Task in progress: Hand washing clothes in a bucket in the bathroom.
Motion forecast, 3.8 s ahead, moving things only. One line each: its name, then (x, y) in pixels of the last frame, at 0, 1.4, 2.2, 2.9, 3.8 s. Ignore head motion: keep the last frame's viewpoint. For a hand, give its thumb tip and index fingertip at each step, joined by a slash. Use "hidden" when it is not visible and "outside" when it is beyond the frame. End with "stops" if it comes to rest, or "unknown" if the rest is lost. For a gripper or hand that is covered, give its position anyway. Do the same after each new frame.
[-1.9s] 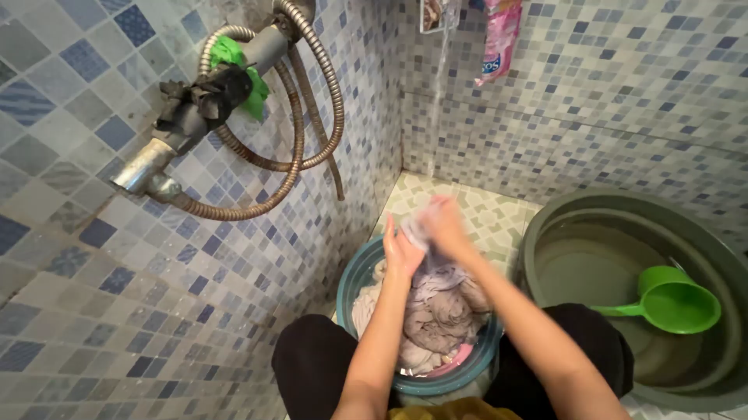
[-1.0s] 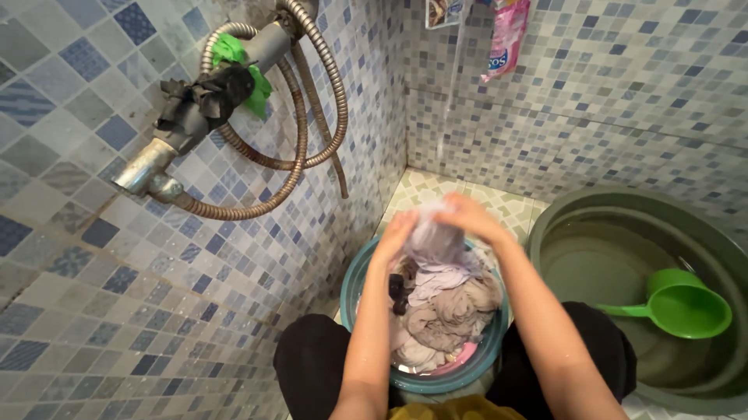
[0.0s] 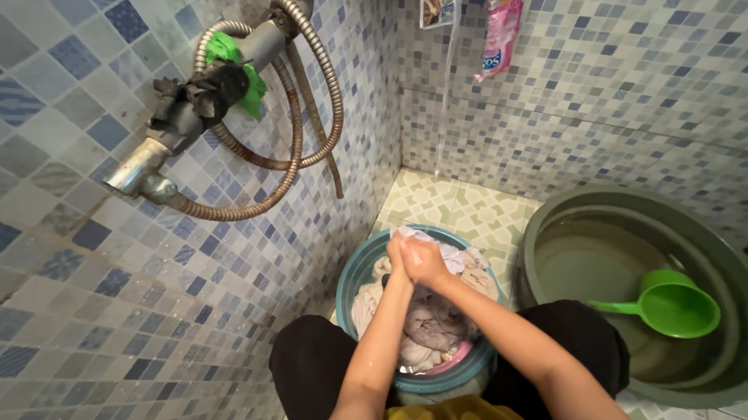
pale lavender garment: (437, 252) (433, 260) (425, 272) (433, 280) (434, 286)
cream garment: (367, 303) (367, 303) (367, 303) (382, 272) (386, 257)
left hand: (398, 228)/(407, 236) (449, 237)/(447, 247) (408, 226)/(425, 228) (381, 260)/(371, 266) (389, 265)/(383, 273)
right hand: (401, 254)/(405, 254) (431, 220)/(426, 233) (403, 257)/(409, 257) (425, 278)/(423, 271) (427, 268)/(441, 244)

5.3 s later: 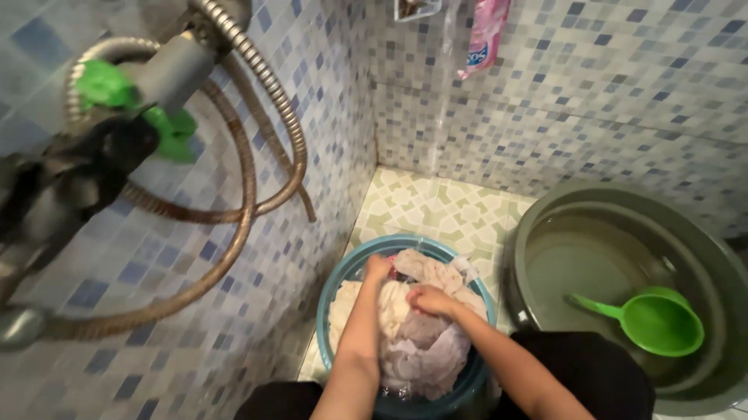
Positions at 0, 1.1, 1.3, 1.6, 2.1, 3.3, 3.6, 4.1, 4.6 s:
bright pink garment: (392, 264) (392, 245) (381, 260) (385, 282) (390, 279) (414, 280) (383, 282) (429, 298) (398, 300)
dark grey and navy garment: hidden (415, 269) (414, 290) (429, 301) hidden hidden hidden hidden hidden
beige garment: (432, 272) (441, 290) (430, 329) (437, 378) outside stops
left hand: (392, 258)/(386, 259) (400, 231)/(399, 215) (380, 228)/(381, 198) (374, 250)/(376, 247) (364, 267)/(368, 239) (389, 262)/(411, 267) (398, 262)/(406, 277) (425, 281)/(432, 289) (381, 251)/(396, 256)
right hand: (410, 304)/(406, 302) (413, 254)/(408, 239) (417, 251)/(414, 228) (436, 270)/(447, 237) (408, 306)/(405, 281) (362, 318)/(373, 308) (395, 279)/(394, 281) (428, 257)/(441, 244) (382, 303)/(388, 298)

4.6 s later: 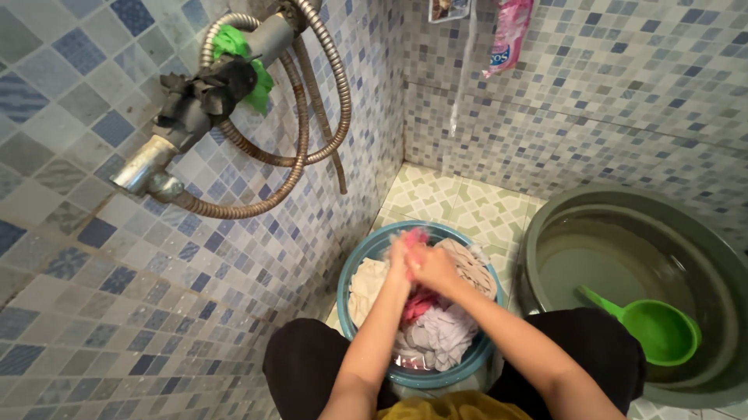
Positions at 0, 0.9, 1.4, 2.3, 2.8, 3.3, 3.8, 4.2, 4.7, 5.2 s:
bright pink garment: (417, 266) (416, 259) (425, 260) (409, 241) (420, 251) (424, 248) (423, 236) (407, 237) (420, 256) (411, 245)
left hand: (404, 223)/(417, 228) (409, 237)/(429, 240) (410, 230)/(407, 222) (404, 227)/(416, 232) (419, 225)/(421, 222) (428, 244)/(423, 237) (394, 234)/(396, 230) (395, 209)/(406, 218) (417, 211)/(423, 216) (419, 203)/(419, 184)
right hand: (406, 256)/(411, 254) (409, 247)/(408, 249) (430, 227)/(431, 237) (396, 261)/(402, 264) (428, 254)/(433, 251) (435, 216)/(426, 218) (484, 197)/(480, 195) (389, 260)/(394, 249) (429, 208)/(431, 204) (434, 229)/(440, 222)

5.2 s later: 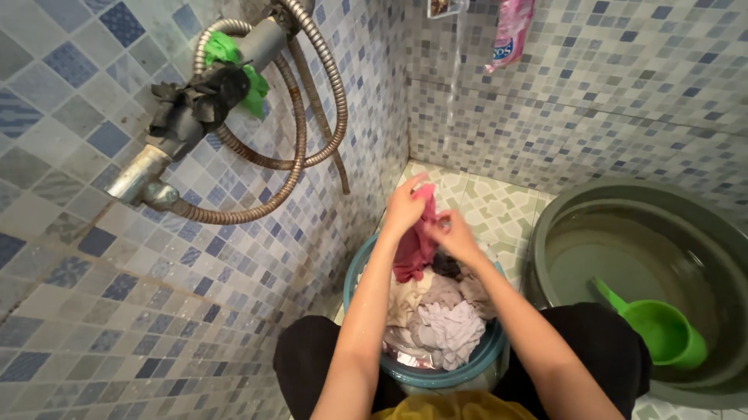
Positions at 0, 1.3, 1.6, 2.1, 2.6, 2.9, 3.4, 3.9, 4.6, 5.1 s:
bright pink garment: (416, 239) (423, 221) (415, 239) (435, 240) (424, 236) (420, 242) (454, 266) (412, 254) (445, 260) (440, 273)
left hand: (423, 197)/(422, 178) (392, 197)/(407, 192) (403, 210)/(411, 216) (415, 206)/(421, 207) (415, 220)/(444, 225) (425, 224)/(439, 230) (470, 250)/(458, 248) (398, 221)/(415, 230) (416, 210)/(429, 216) (399, 210)/(417, 207)
right hand: (439, 223)/(445, 215) (450, 194)/(445, 195) (395, 250)/(410, 253) (439, 205)/(439, 208) (410, 233)/(418, 229) (395, 258)/(409, 261) (443, 212)/(430, 219) (393, 258)/(399, 257) (433, 216)/(438, 193) (412, 229)/(415, 223)

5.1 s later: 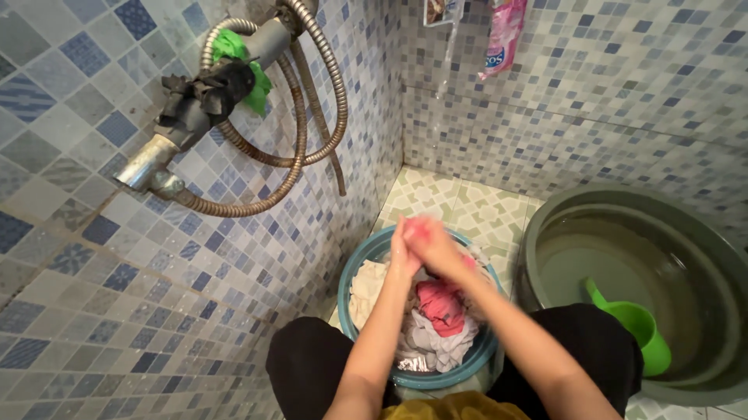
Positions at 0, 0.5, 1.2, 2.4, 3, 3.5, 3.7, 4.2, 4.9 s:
pale lavender garment: (438, 342) (438, 342) (438, 342) (438, 342) (438, 342) (438, 342) (438, 342) (445, 325) (404, 282)
bright pink garment: (437, 280) (437, 293) (438, 242) (434, 275) (428, 210) (407, 200) (397, 237) (394, 259) (394, 259)
left hand: (396, 216)/(414, 214) (398, 217)/(410, 222) (380, 219)/(376, 214) (408, 215)/(422, 221) (428, 250)/(422, 246) (394, 253)/(364, 255) (409, 282)/(387, 279) (452, 328)/(434, 316) (383, 246)/(370, 248)
right hand: (411, 235)/(413, 230) (403, 231)/(404, 235) (494, 176)/(502, 169) (417, 216)/(422, 218) (428, 110)/(421, 110) (408, 147)/(405, 143) (395, 234)/(390, 218) (444, 275)/(436, 260) (443, 257)/(448, 253)

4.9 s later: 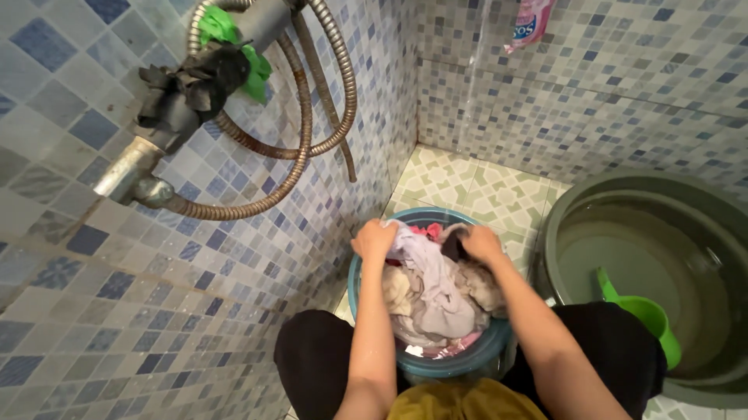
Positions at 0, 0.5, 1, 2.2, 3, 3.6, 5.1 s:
pale lavender garment: (423, 266) (409, 271) (409, 271) (409, 271) (409, 271) (409, 271) hidden
dark grey and navy garment: (455, 244) (437, 220) (493, 174) (445, 210) (454, 242) (448, 233) (441, 230)
left hand: (398, 223)/(384, 224) (451, 262)/(437, 239) (437, 189)/(440, 181) (408, 170)/(412, 162) (451, 218)/(455, 191) (414, 189)/(414, 188) (419, 181)/(424, 183)
right hand: (459, 235)/(465, 232) (449, 196)/(450, 195) (576, 135)/(571, 131) (487, 196)/(488, 204) (477, 207)/(468, 197) (475, 201)/(461, 188) (476, 215)/(466, 212)

